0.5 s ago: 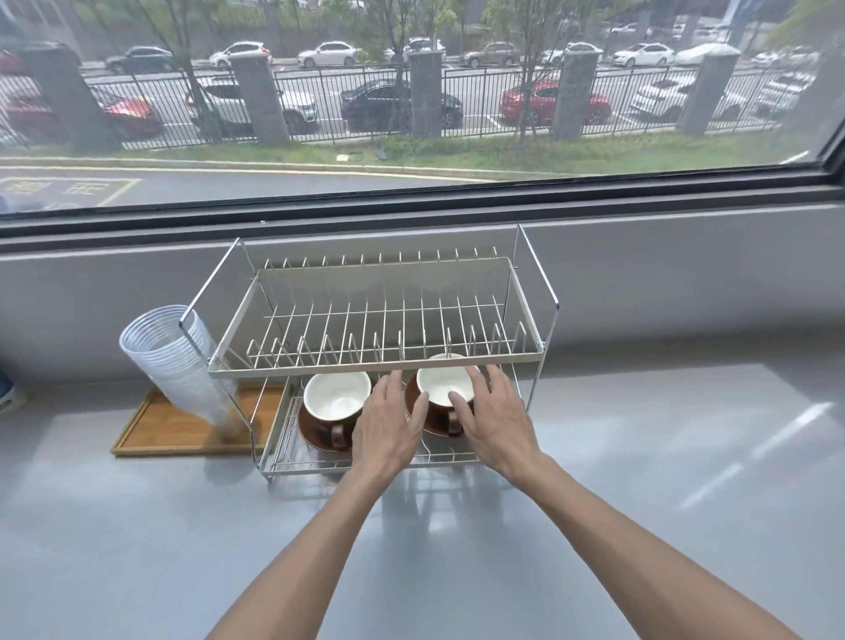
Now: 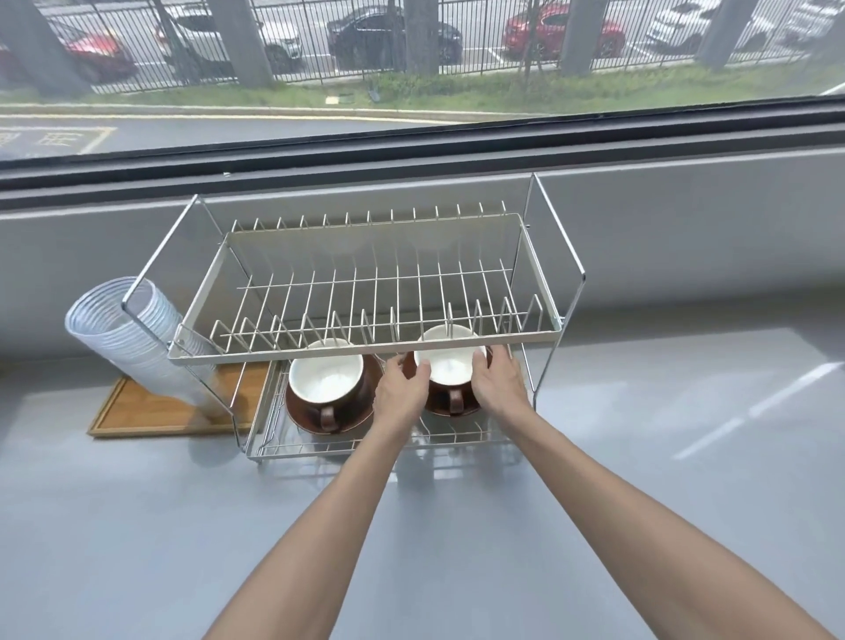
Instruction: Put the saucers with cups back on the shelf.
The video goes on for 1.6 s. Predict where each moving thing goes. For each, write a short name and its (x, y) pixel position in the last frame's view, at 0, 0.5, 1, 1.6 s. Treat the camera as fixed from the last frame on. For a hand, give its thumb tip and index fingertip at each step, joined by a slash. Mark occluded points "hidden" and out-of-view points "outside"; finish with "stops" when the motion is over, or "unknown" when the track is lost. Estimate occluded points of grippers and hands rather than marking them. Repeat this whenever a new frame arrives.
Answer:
left hand: (423, 358)/(404, 355) (422, 367)/(411, 364) (368, 380)/(368, 370) (283, 358)/(279, 369)
right hand: (481, 352)/(482, 353) (480, 359)/(477, 352) (412, 363)/(423, 352) (344, 354)/(366, 357)

